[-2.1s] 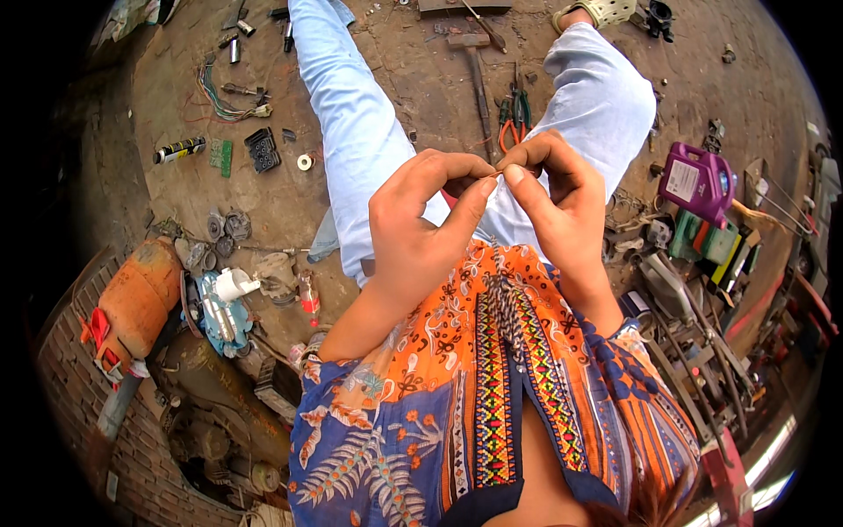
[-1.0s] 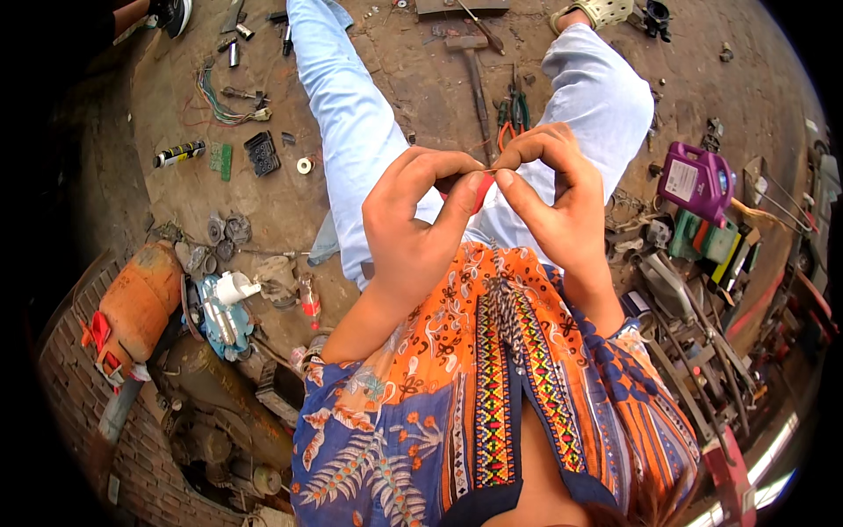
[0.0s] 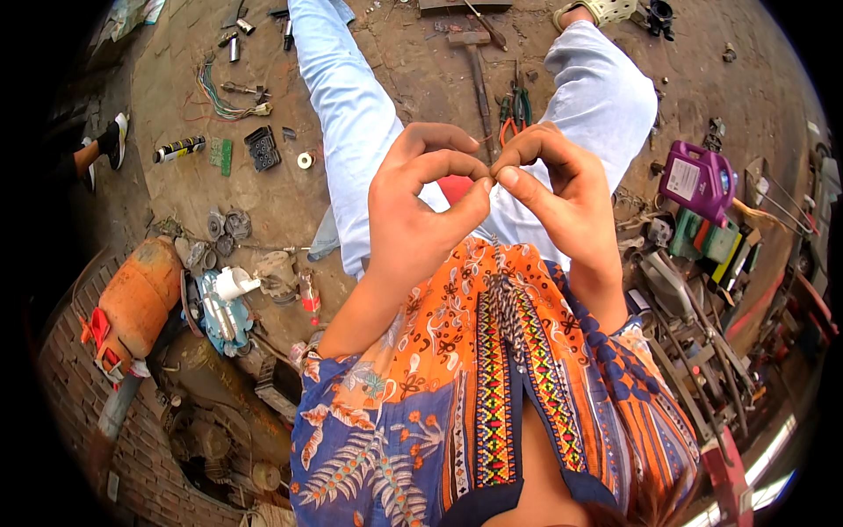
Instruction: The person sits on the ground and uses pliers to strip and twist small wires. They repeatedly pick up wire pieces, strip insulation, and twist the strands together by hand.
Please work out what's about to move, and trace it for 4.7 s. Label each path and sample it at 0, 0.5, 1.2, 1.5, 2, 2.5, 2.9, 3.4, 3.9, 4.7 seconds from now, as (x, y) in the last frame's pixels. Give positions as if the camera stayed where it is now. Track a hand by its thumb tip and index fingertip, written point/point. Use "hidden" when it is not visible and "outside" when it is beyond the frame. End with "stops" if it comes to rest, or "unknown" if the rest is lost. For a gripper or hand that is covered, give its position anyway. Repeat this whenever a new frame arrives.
thin twisted copper wire: (493, 178) (492, 188) (504, 161) (502, 166) (502, 161) (499, 167) (504, 172) (505, 165) (502, 174) (498, 171)
left hand: (482, 187)/(481, 173) (476, 186)/(488, 187) (489, 180)/(484, 175) (487, 182)/(482, 179) (494, 169)/(479, 156) (485, 178)/(491, 175) (490, 184)/(497, 181) (484, 179)/(489, 168) (492, 181)/(490, 176) (487, 174)/(495, 181)
right hand: (505, 177)/(503, 171) (503, 184)/(498, 177) (517, 153)/(515, 152) (510, 158)/(508, 157) (508, 165)/(510, 159) (505, 171)/(505, 160) (511, 170)/(509, 162) (511, 168)/(510, 159) (511, 179)/(511, 171) (507, 173)/(501, 165)

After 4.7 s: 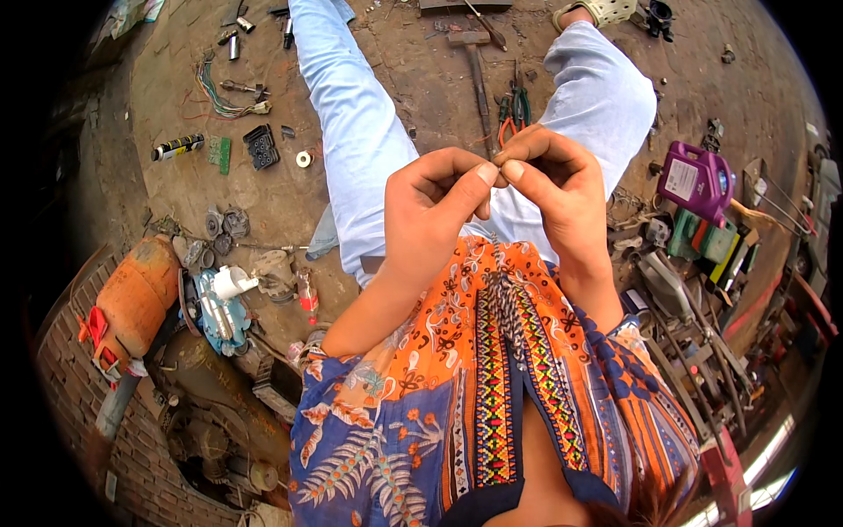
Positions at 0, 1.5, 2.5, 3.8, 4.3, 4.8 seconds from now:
thin twisted copper wire: (499, 167) (511, 158) (574, 77) (500, 82) (498, 89) (478, 88)
short thin wire strand: hidden hidden hidden hidden (382, 114) (460, 73)
left hand: (489, 171)/(496, 178) (499, 173)/(496, 171) (435, 111)/(437, 108) (407, 115)/(402, 119) (402, 108)/(397, 110) (446, 70)/(448, 68)
right hand: (508, 169)/(503, 161) (517, 153)/(521, 152) (580, 74)/(581, 76) (508, 77)/(514, 80) (508, 84)/(513, 84) (484, 93)/(488, 93)

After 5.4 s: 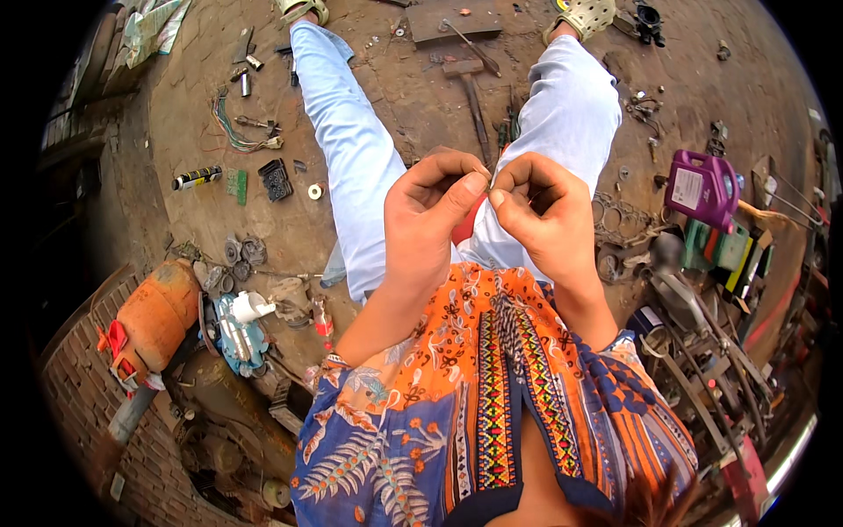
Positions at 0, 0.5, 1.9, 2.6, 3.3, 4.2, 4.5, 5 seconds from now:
left hand: (478, 181)/(479, 171) (479, 183)/(483, 174) (484, 197)/(479, 191) (480, 194)/(475, 189) (481, 194)/(475, 180) (481, 194)/(487, 193) (485, 200)/(488, 197) (486, 202)/(487, 197)
right hand: (497, 198)/(502, 194) (499, 195)/(511, 195) (499, 190)/(500, 180) (495, 189)/(495, 176) (499, 183)/(497, 174) (499, 185)/(495, 173) (504, 185)/(498, 177) (508, 183)/(504, 177)

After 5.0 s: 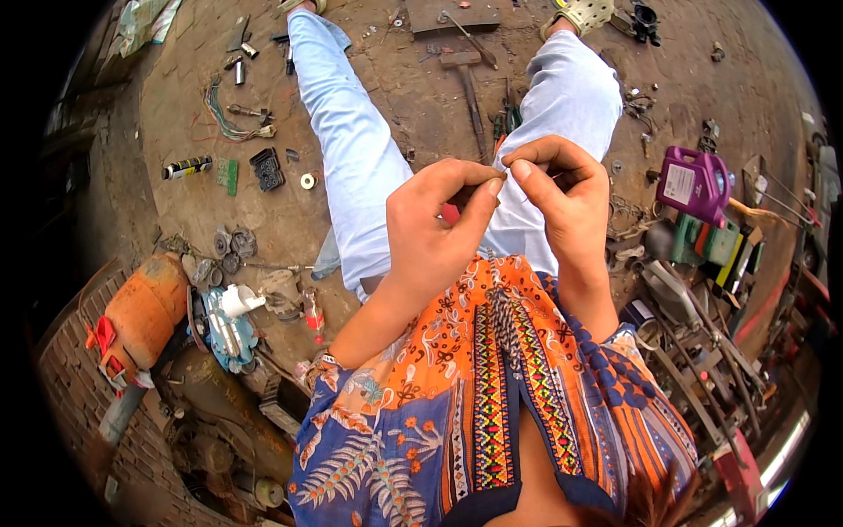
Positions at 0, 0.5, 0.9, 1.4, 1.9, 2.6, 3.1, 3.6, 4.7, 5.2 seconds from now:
right hand: (515, 167)/(510, 161) (516, 166)/(508, 159) (514, 166)/(504, 154) (510, 164)/(505, 155) (520, 153)/(519, 140) (508, 167)/(504, 162) (502, 167)/(497, 160) (506, 167)/(499, 161) stops

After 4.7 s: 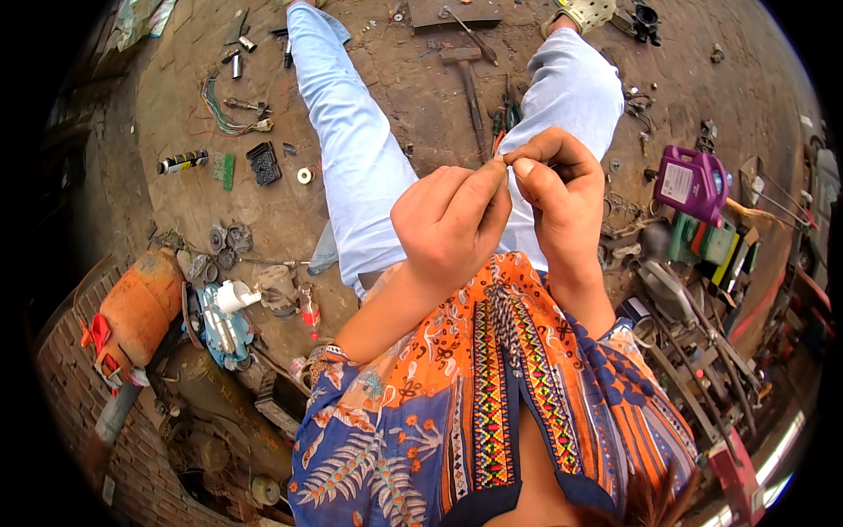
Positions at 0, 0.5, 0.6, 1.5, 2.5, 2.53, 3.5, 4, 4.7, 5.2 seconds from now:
thin twisted copper wire: (508, 163) (511, 163) (511, 163) (507, 162) (504, 161) (505, 161) (503, 160) (503, 160) (490, 153) (501, 163)
left hand: (498, 177)/(498, 166) (498, 173)/(498, 165) (501, 174)/(497, 167) (498, 175)/(502, 172) (492, 179)/(490, 164) (492, 179)/(491, 165) (493, 174)/(491, 158) (491, 175)/(489, 163) (480, 165)/(481, 158) (484, 165)/(489, 168)
right hand: (518, 164)/(511, 159) (520, 162)/(512, 157) (520, 162)/(512, 157) (518, 153)/(516, 149) (514, 162)/(512, 152) (514, 163)/(512, 152) (507, 162)/(510, 155) (508, 163)/(507, 148) (520, 151)/(515, 117) (511, 156)/(510, 140)

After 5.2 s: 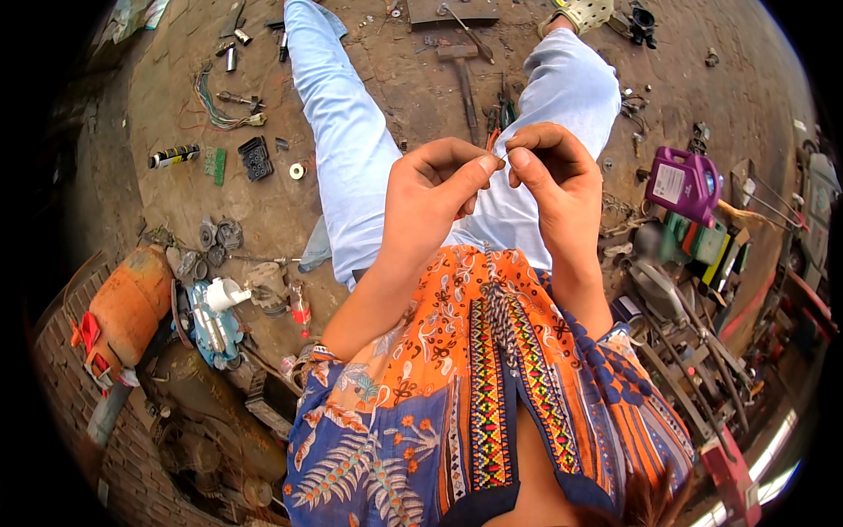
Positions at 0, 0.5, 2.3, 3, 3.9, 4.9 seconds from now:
thin twisted copper wire: (506, 159) (505, 157) (511, 158) (519, 153) (517, 144) (504, 21)
left hand: (489, 161)/(493, 164) (494, 175)/(491, 173) (500, 168)/(494, 158) (509, 173)/(497, 151) (507, 150)/(498, 152) (446, 88)/(443, 88)
right hand: (517, 153)/(515, 138) (515, 139)/(509, 136) (533, 144)/(532, 139) (544, 147)/(550, 139) (532, 137)/(539, 129) (503, 23)/(511, 25)

